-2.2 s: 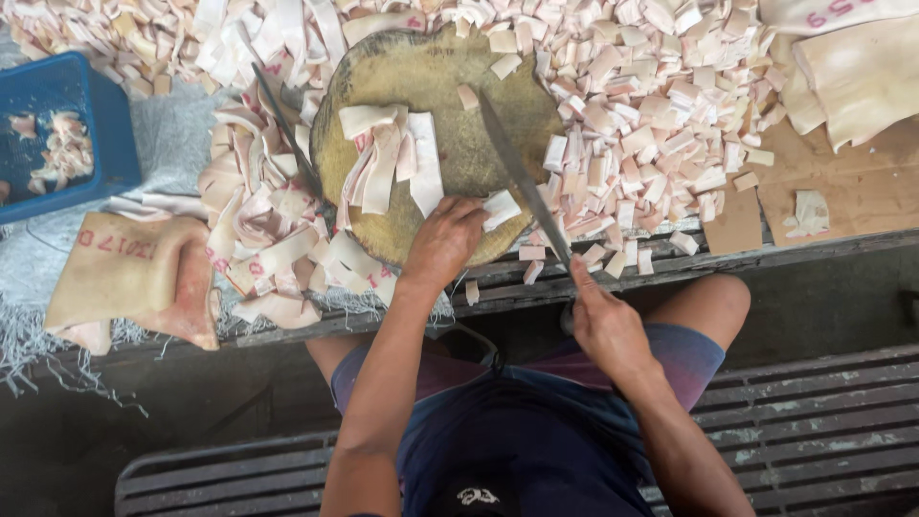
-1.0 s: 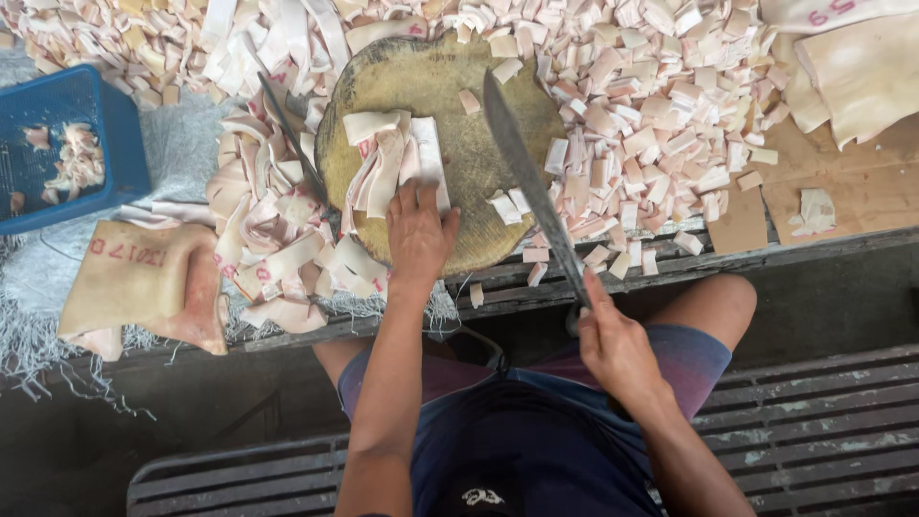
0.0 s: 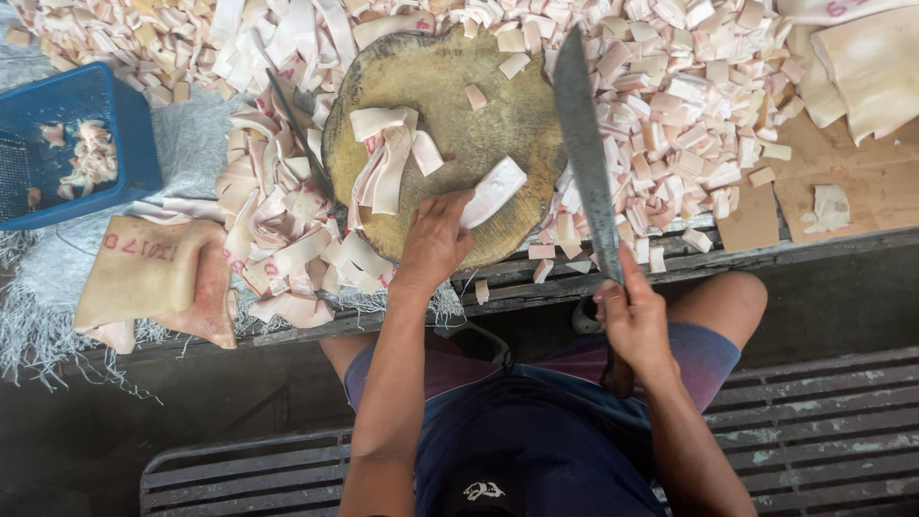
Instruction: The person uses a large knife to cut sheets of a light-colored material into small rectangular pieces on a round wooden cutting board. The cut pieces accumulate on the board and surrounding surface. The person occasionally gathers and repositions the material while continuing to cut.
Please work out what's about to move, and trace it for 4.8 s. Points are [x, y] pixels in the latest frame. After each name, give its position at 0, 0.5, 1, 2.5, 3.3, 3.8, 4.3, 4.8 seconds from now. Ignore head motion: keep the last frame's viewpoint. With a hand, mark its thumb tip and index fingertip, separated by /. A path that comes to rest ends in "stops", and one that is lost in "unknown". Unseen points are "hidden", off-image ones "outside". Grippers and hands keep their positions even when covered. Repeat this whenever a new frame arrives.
large knife: [596, 194] [628, 160] [645, 154] [612, 162] [519, 206] [504, 205] [510, 245] [575, 190]
wide white rind strip: [492, 192] [501, 207] [499, 211] [494, 217] [499, 219] [487, 218] hidden hidden
long pale rind strip: [389, 171] [389, 171] [389, 171] [389, 171] [389, 171] [389, 171] [390, 173] [357, 176]
red-stamped rind strip: [366, 169] [366, 169] [366, 169] [366, 169] [366, 169] [366, 169] [371, 155] [370, 150]
left hand: [461, 233]/[468, 194] [463, 244]/[477, 208] [467, 242]/[479, 205] [473, 240]/[461, 195] [487, 240]/[483, 219] [469, 235]/[455, 207] [377, 193]/[366, 172] [324, 177]/[330, 172]
right hand: [609, 286]/[621, 242] [619, 281]/[642, 250] [632, 292]/[656, 254] [610, 301]/[636, 266] [571, 311]/[568, 262] [565, 320]/[562, 271] [578, 333]/[579, 286] [603, 273]/[611, 233]

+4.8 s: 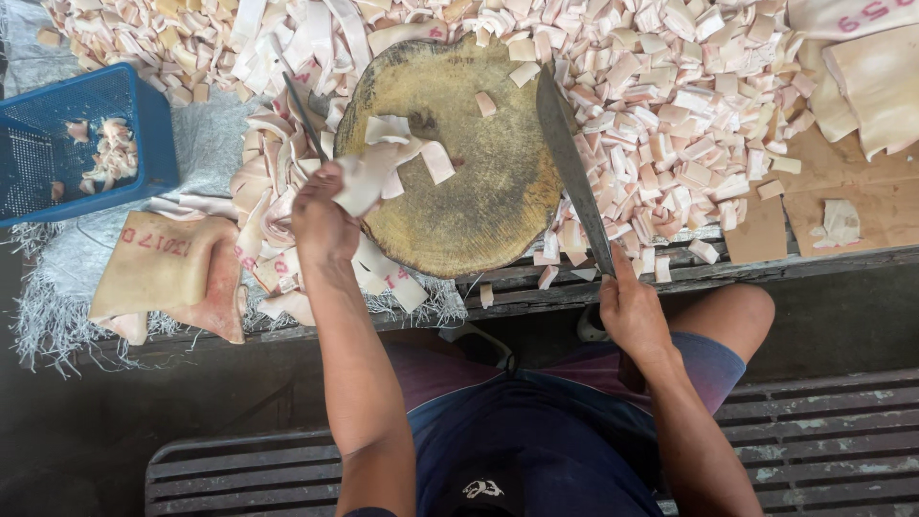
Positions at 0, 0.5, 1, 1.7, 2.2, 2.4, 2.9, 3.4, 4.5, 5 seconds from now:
large knife: [582, 198] [582, 192] [576, 186] [580, 191] [587, 182] [625, 157] [572, 166] [555, 186] [535, 196] [523, 212]
long pale rind strip: [366, 180] [409, 156] [411, 150] [470, 182] [501, 208] [498, 215] [498, 216] [499, 218] [505, 218] [505, 224]
curved pale rind strip: [434, 158] [467, 185] [471, 179] [447, 165] [430, 155] stops
left hand: [335, 179]/[341, 174] [444, 163]/[451, 156] [447, 192]/[459, 165] [465, 160]/[455, 145] [469, 223]/[470, 199] [468, 229]/[472, 206] [474, 225]/[477, 203] [466, 227]/[463, 204] [487, 217]/[483, 211] [495, 220]/[490, 216]
right hand: [608, 282]/[617, 241] [606, 282]/[613, 242] [600, 279]/[606, 237] [602, 278]/[604, 237] [609, 283]/[618, 237] [634, 292]/[658, 247] [609, 296]/[618, 255] [596, 300]/[598, 251] [582, 315]/[584, 268] [577, 316]/[574, 268]

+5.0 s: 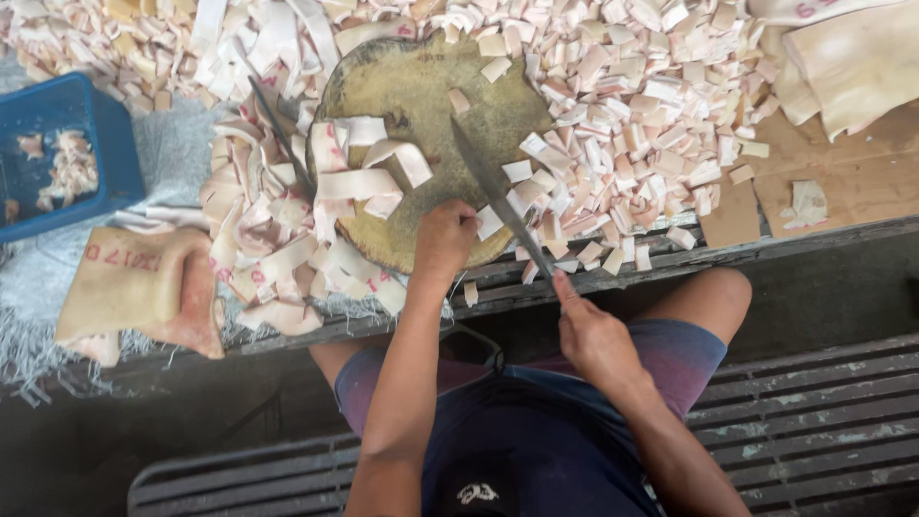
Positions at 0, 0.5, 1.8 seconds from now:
large knife: [505, 208] [492, 217] [551, 185]
curved pale rind strip: [408, 158] [408, 158] [385, 132]
left hand: [479, 218]/[473, 213] [420, 198]/[416, 190] [364, 127]/[354, 118]
right hand: [563, 310]/[558, 263] [560, 322]/[556, 272] [596, 289]/[600, 242]

